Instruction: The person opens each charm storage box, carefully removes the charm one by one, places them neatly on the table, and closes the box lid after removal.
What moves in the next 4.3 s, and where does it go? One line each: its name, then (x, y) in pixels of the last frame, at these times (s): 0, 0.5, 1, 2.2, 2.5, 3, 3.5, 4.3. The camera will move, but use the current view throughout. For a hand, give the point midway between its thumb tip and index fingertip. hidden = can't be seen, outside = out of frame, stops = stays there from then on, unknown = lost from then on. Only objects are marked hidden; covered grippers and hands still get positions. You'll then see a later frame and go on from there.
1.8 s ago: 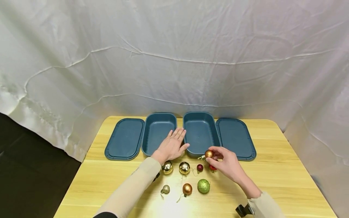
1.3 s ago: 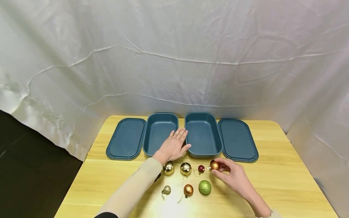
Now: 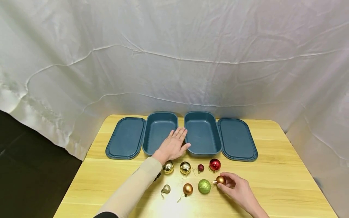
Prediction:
right hand: (219, 180) (220, 181) (219, 181) (219, 181) (221, 177) (223, 160) (215, 147) (194, 135)

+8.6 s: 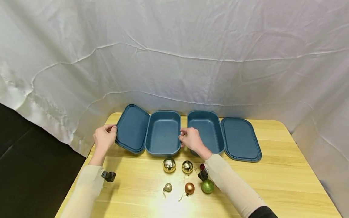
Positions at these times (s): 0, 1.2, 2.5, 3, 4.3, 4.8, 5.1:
blue plastic box lid: (132, 128) (139, 127) (158, 129) (160, 131) (162, 133) stops
left hand: (116, 125) (130, 121) (173, 134) (177, 138) (167, 135) (142, 133) (146, 135)

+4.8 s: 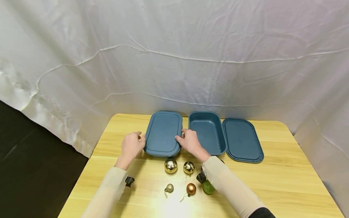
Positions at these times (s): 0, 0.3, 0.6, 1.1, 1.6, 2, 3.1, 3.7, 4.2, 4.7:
left hand: (144, 134) (148, 136) (149, 136) (149, 136) (150, 135) (157, 129) unknown

